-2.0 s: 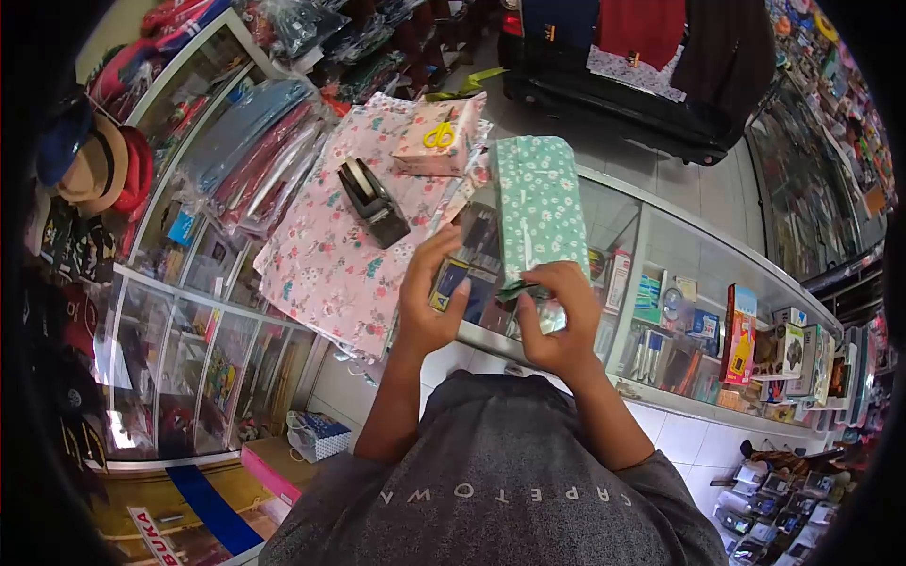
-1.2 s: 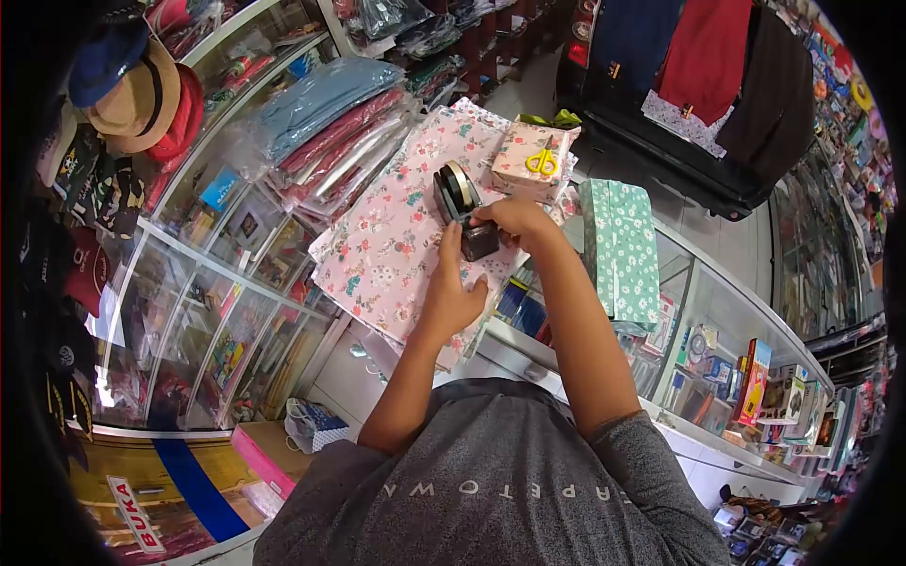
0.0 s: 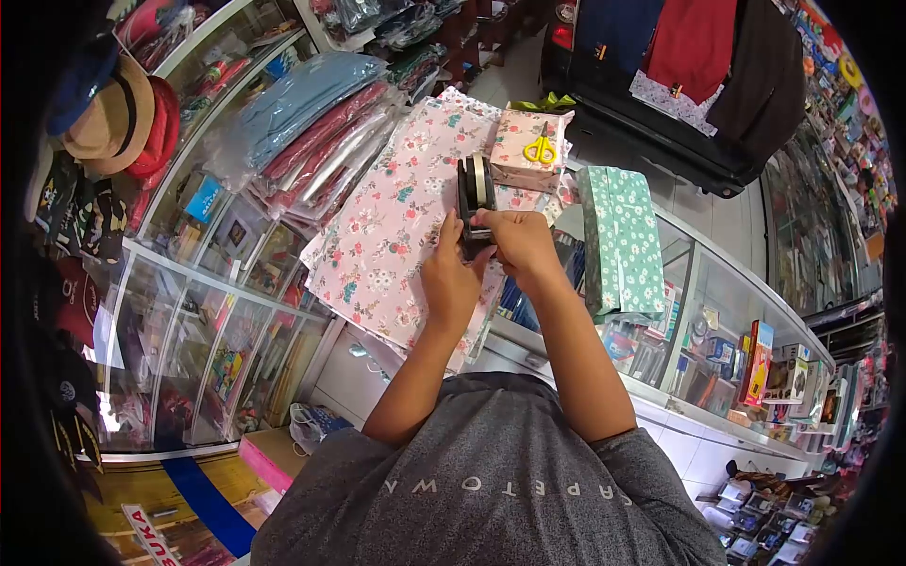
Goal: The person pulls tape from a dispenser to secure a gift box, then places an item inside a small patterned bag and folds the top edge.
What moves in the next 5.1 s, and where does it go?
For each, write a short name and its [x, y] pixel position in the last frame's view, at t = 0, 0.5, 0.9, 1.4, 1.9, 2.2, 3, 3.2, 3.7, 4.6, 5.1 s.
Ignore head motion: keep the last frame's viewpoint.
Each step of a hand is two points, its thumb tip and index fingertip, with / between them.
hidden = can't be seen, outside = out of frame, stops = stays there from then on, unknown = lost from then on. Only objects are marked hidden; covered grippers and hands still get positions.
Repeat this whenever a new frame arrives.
strip of clear tape: hidden [477, 247] [482, 258] [487, 259] [484, 257] [483, 254] [555, 306] [588, 329] [638, 340] [662, 320] [655, 318]
left hand: [486, 252]/[450, 211] [469, 251]/[456, 217] [489, 264]/[490, 267] [491, 262]/[493, 269] [488, 262]/[492, 270] [485, 264]/[493, 271] [545, 318]/[543, 321] [576, 340]/[572, 345] [629, 351]/[624, 352] [608, 316]/[620, 289] [622, 318]/[634, 307]
right hand: [480, 212]/[473, 226] [486, 244]/[481, 254] [486, 251]/[477, 258] [489, 247]/[484, 256] [485, 244]/[480, 251] [485, 243]/[480, 250] [563, 299]/[557, 294] [599, 325]/[596, 315] [652, 338]/[650, 327] [670, 321]/[666, 312] [659, 319]/[659, 307]

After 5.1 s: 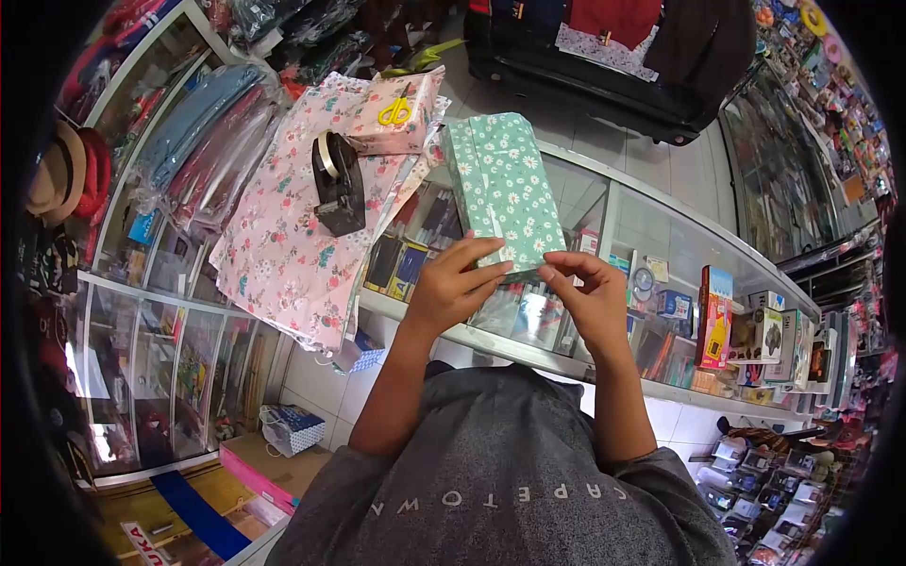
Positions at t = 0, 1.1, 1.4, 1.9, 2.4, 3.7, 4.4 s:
strip of clear tape: [538, 273] [529, 283] [528, 282] [517, 302] [513, 308] [507, 296] [499, 282]
right hand: [542, 273]/[543, 259] [535, 285]/[535, 273] [534, 282]/[532, 270] [523, 311]/[521, 301] [520, 311]/[519, 308] [514, 302]/[516, 282] [501, 282]/[545, 244]

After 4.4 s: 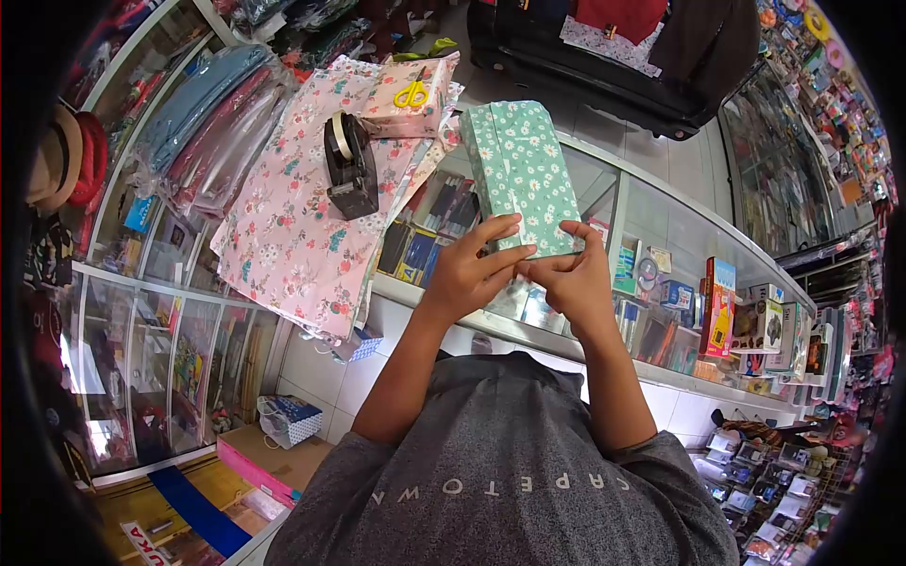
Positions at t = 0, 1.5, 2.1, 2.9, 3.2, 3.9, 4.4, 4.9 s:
left hand: [515, 267]/[531, 248] [514, 266]/[529, 247] [515, 265]/[528, 246] [512, 262]/[527, 245] [514, 262]/[528, 244] [508, 265]/[528, 243] [509, 263]/[514, 238] [503, 246]/[494, 202]
right hand: [522, 267]/[562, 231] [527, 270]/[562, 270] [532, 261]/[565, 264] [533, 268]/[563, 269] [529, 264]/[558, 268] [542, 257]/[569, 243] [535, 258]/[534, 249] [576, 223]/[578, 204]

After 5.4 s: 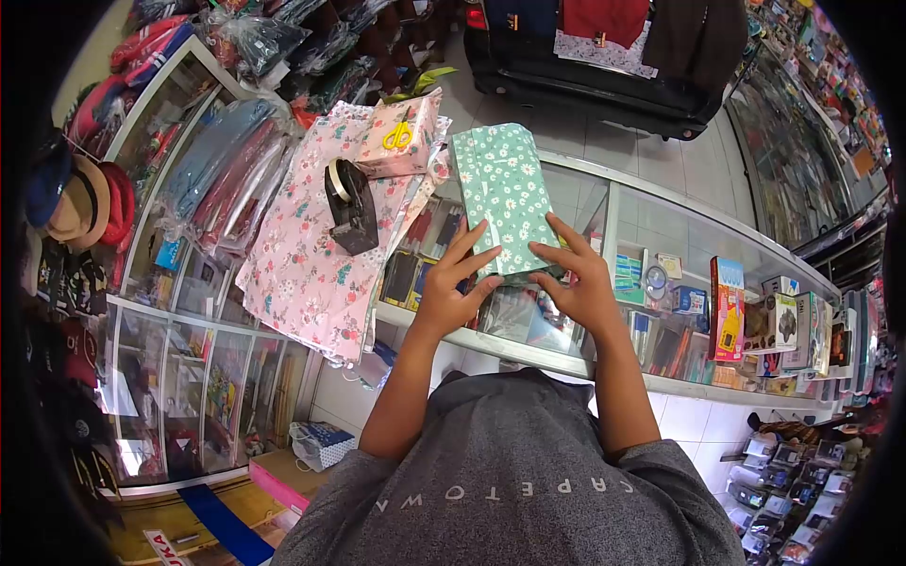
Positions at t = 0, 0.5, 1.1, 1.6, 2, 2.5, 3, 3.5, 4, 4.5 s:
green floral wrapped gift box: [504, 201] [503, 200] [504, 200] [505, 203] [534, 189] [517, 222] [519, 302] [514, 286] [511, 231] [510, 224]
left hand: [504, 287]/[499, 248] [493, 280]/[501, 253] [498, 281]/[503, 268] [473, 242]/[471, 222] [497, 272]/[455, 197] [492, 285]/[455, 217] [490, 319]/[470, 244] [490, 319]/[475, 264] [470, 240]/[431, 173] [457, 254]/[458, 216]
right hand: [533, 283]/[532, 244] [536, 278]/[531, 246] [538, 278]/[535, 245] [555, 250]/[553, 227] [556, 261]/[576, 221] [532, 285]/[572, 221] [538, 319]/[562, 235] [541, 307]/[564, 272] [550, 253]/[580, 202] [567, 259]/[577, 228]

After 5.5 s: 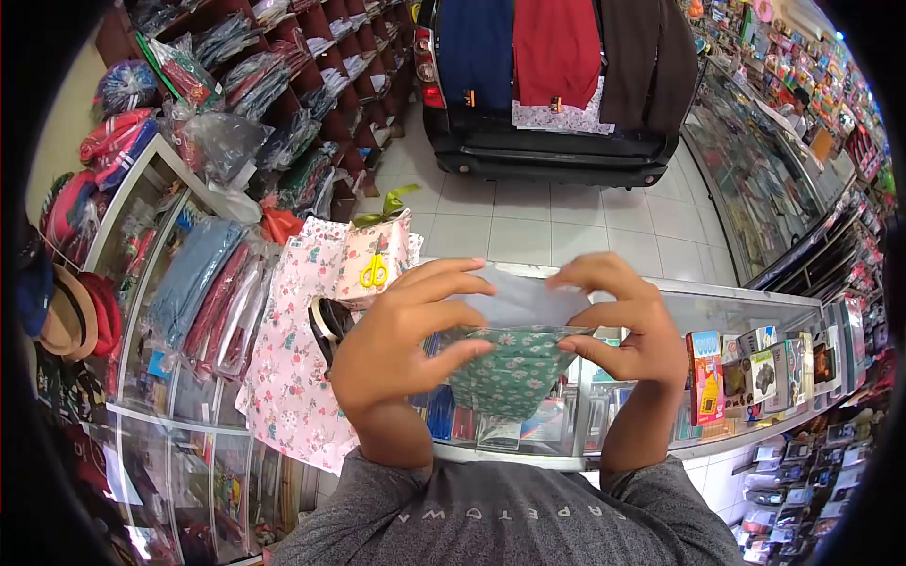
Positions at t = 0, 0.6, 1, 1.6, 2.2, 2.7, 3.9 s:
green floral wrapped gift box: [512, 351] [497, 353] [523, 320] [531, 316] [496, 301] [480, 314] [508, 324]
left hand: [481, 351]/[478, 325] [466, 360]/[462, 352] [490, 340]/[452, 209] [522, 378]/[505, 210] [459, 362]/[440, 206] [460, 348]/[379, 300] [466, 350]/[450, 320]
right hand: [564, 349]/[569, 328] [548, 373]/[550, 345] [566, 318]/[569, 306] [569, 318]/[583, 264] [548, 331]/[556, 217] [520, 321]/[526, 238] [532, 339]/[538, 243]

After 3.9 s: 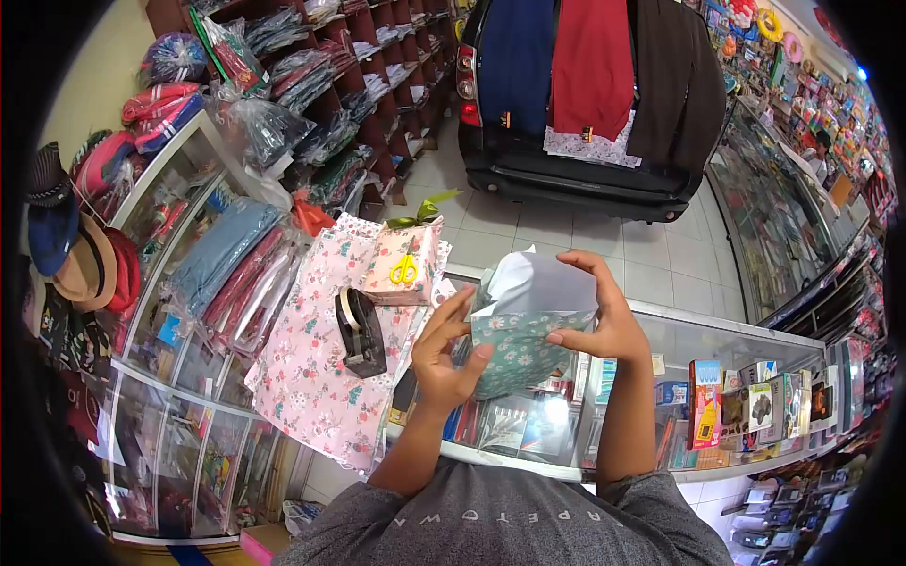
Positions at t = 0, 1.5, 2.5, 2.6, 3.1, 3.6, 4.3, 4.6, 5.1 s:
green floral wrapped gift box: [528, 325] [514, 360] [521, 366] [521, 364] [524, 362] [530, 352] [530, 365] [531, 372] [543, 398]
left hand: [488, 345]/[475, 317] [504, 383]/[486, 343] [509, 370]/[503, 335] [510, 370]/[506, 333] [512, 367]/[508, 329] [510, 361]/[498, 328] [506, 367]/[503, 358] [519, 389]/[520, 381] [524, 413]/[526, 402]
right hand: [548, 342]/[562, 256] [528, 355]/[517, 347] [509, 350]/[505, 338] [513, 348]/[510, 337] [522, 339]/[519, 327] [527, 331]/[525, 318] [563, 354]/[548, 328] [562, 397]/[560, 382] [575, 409]/[581, 401]

